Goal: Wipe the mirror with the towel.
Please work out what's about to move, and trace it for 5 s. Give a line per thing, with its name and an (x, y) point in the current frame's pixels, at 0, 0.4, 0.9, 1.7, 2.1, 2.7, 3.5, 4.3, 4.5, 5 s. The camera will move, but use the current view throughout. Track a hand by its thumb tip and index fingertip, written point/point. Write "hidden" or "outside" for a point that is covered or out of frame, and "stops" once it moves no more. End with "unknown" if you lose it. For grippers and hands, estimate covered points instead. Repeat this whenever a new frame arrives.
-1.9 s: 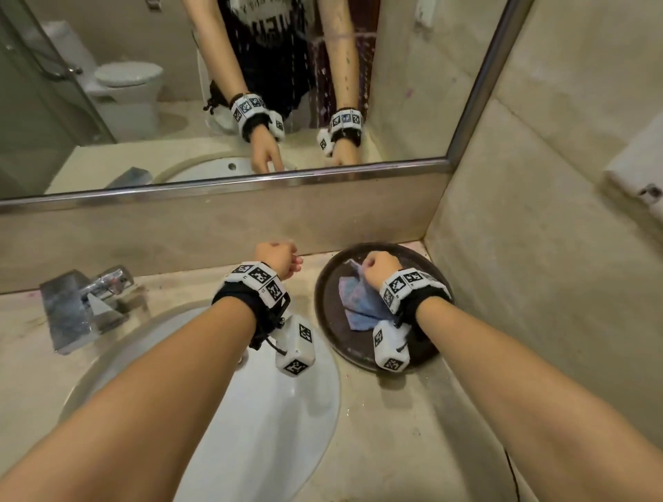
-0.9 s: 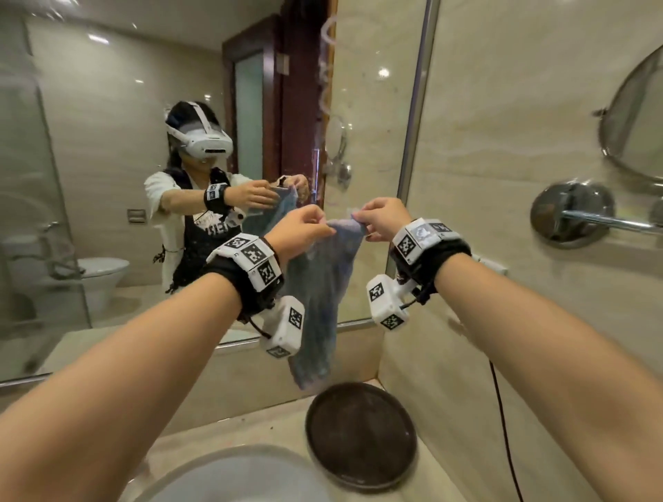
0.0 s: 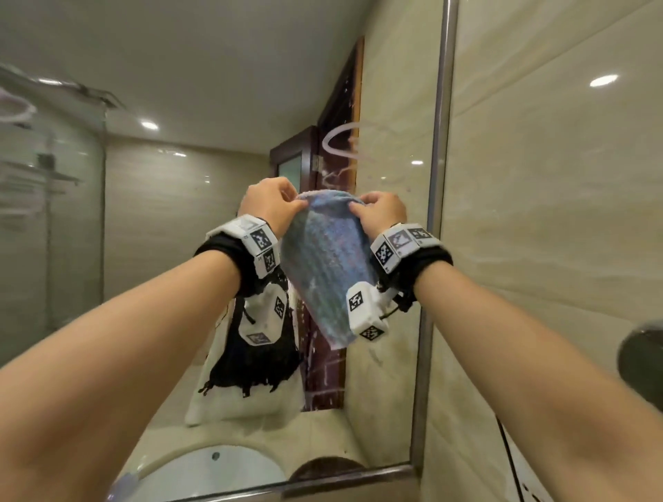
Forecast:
blue towel with pink trim: (327, 264) (326, 168) (329, 174) (362, 178) (336, 181) (396, 212) (389, 232) (356, 243) (380, 273) (342, 248)
left hand: (308, 197)/(298, 199) (312, 148)/(297, 126) (281, 148)/(277, 126) (281, 169)/(277, 141) (283, 174)/(278, 148) (281, 181)/(278, 154) (281, 198)/(277, 172) (285, 216)/(281, 193) (285, 222)/(283, 198) (281, 276)/(288, 250)
right hand: (350, 201)/(350, 204) (343, 123)/(350, 100) (312, 135)/(328, 132) (361, 133)/(381, 107) (315, 141)/(333, 110) (390, 167)/(414, 152) (384, 197)/(400, 168) (356, 203)/(380, 179) (377, 234)/(403, 213) (339, 210)/(360, 183)

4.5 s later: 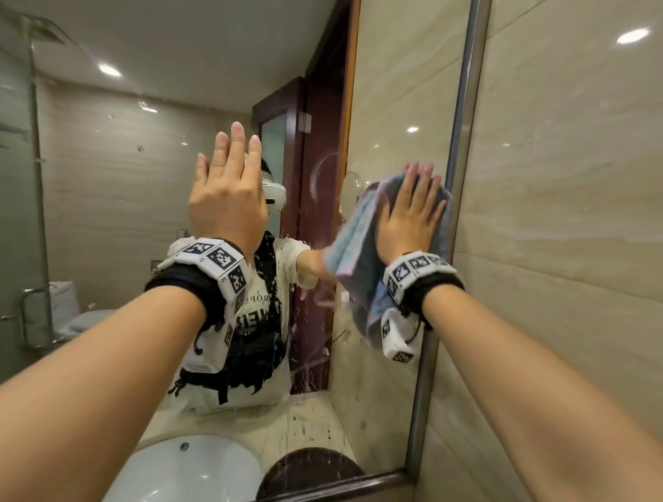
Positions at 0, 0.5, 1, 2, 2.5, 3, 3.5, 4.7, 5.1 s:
blue towel with pink trim: (381, 248) (332, 214) (344, 273) (353, 218) (356, 248) (358, 318) (316, 321) (363, 291) (330, 360)
left hand: (252, 173)/(250, 138) (248, 249)/(257, 214) (256, 246)/(260, 216) (251, 249)/(257, 217) (255, 246)/(259, 216) (256, 246)/(258, 216) (254, 250)/(260, 217) (263, 279)/(259, 247) (264, 278)/(260, 248)
right hand: (379, 196)/(414, 168) (330, 161)/(360, 123) (314, 238)/(333, 191) (357, 166)/(387, 133) (346, 205)/(369, 159) (348, 272)/(375, 250) (288, 292)/(302, 241) (361, 249)/(394, 219) (311, 334)/(321, 285)

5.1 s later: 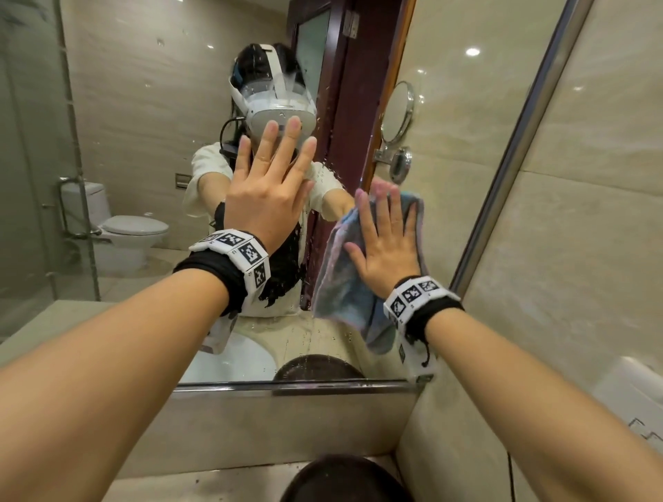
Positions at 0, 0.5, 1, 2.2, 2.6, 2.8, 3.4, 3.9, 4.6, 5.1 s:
blue towel with pink trim: (363, 269) (339, 236) (333, 186) (384, 316) (300, 342) (315, 359) (374, 375) (302, 366) (383, 368) (304, 372)
left hand: (308, 170)/(307, 134) (301, 174)/(303, 133) (271, 173)/(262, 120) (297, 258)/(311, 226) (261, 298)/(268, 262) (275, 323)/(279, 288) (303, 352)/(315, 320) (259, 355)/(268, 318) (259, 369)/(270, 331) (245, 368)/(254, 330)
right hand: (345, 242)/(363, 192) (320, 202)/(337, 148) (300, 139)/(327, 77) (402, 278)/(408, 269) (269, 331)/(283, 287) (286, 356)/(280, 323) (380, 358)/(408, 354) (319, 353)/(350, 361) (383, 368)/(410, 359) (294, 359)/(335, 357)

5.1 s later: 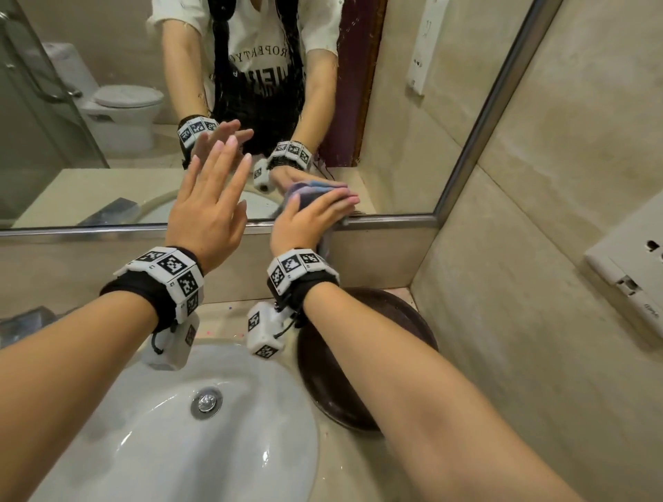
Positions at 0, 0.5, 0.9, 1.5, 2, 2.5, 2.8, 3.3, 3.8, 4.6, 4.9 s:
blue towel with pink trim: (311, 207) (372, 215) (285, 206) (254, 194) (124, 167) outside outside outside hidden hidden hidden
left hand: (239, 197)/(242, 153) (230, 206)/(236, 160) (153, 212)/(156, 160) (91, 229)/(86, 176) outside outside unknown
right hand: (298, 193)/(345, 191) (382, 190)/(418, 191) (245, 188)/(283, 150) (214, 213)/(165, 188) (75, 204)/(16, 168) outside unknown

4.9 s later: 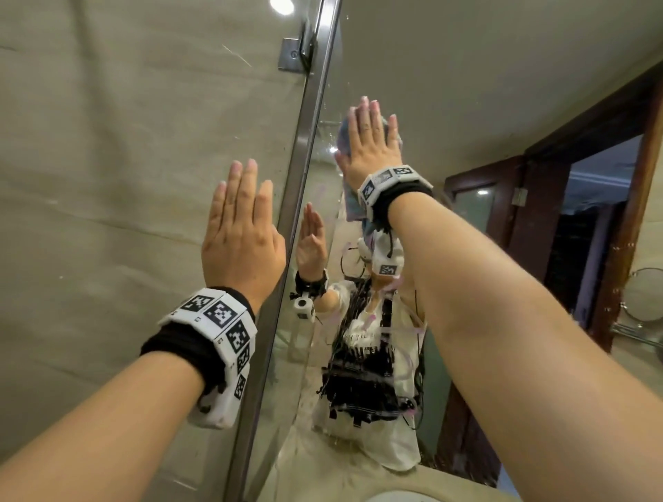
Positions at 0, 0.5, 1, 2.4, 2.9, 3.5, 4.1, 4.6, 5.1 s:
blue towel with pink trim: (359, 171) (355, 185) (341, 182) (435, 259) (324, 289) (422, 333) (289, 347) (411, 380) (372, 390)
left hand: (262, 228)/(259, 181) (262, 234)/(257, 185) (263, 234)/(256, 187) (265, 232)/(256, 183) (262, 252)/(258, 207) (249, 313)/(246, 267) (246, 331)/(248, 288) (242, 362)/(243, 317) (236, 399)/(240, 352)
right hand: (337, 150)/(354, 110) (335, 146)/(350, 108) (316, 140)/(318, 105) (434, 213)/(472, 187) (300, 252)/(300, 216) (427, 288)/(463, 267) (279, 318)/(287, 280) (407, 342)/(423, 310) (348, 359)/(365, 327)

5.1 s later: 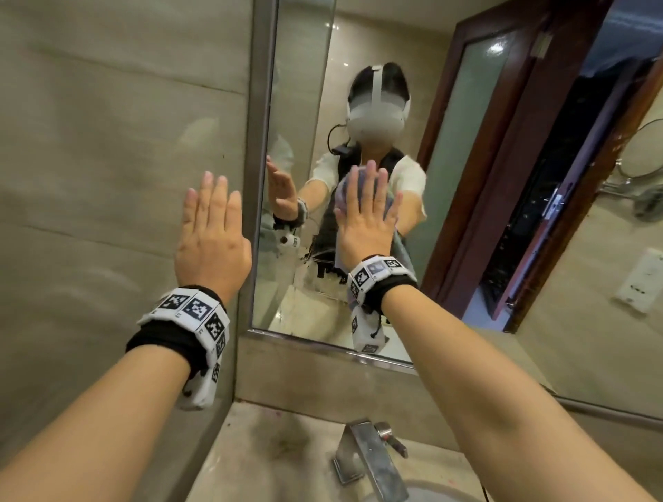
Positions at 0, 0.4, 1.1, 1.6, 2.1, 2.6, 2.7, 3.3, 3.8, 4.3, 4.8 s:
blue towel with pink trim: (365, 233) (301, 272) (403, 292) (435, 217) (382, 328) (339, 300) (330, 295) (286, 332) (294, 353) (398, 386) (554, 436)
left hand: (231, 236)/(228, 193) (233, 236)/(230, 197) (247, 240)/(240, 202) (317, 244)/(313, 212) (254, 309)/(252, 277) (233, 327)/(234, 294) (227, 320)/(228, 288) (215, 331)/(216, 299) (218, 331)/(218, 299) (312, 349)/(315, 320) (464, 391)/(463, 363)
right hand: (341, 206)/(358, 172) (284, 259)/(266, 227) (396, 261)/(407, 229) (422, 170)/(426, 129) (355, 295)/(354, 264) unknown

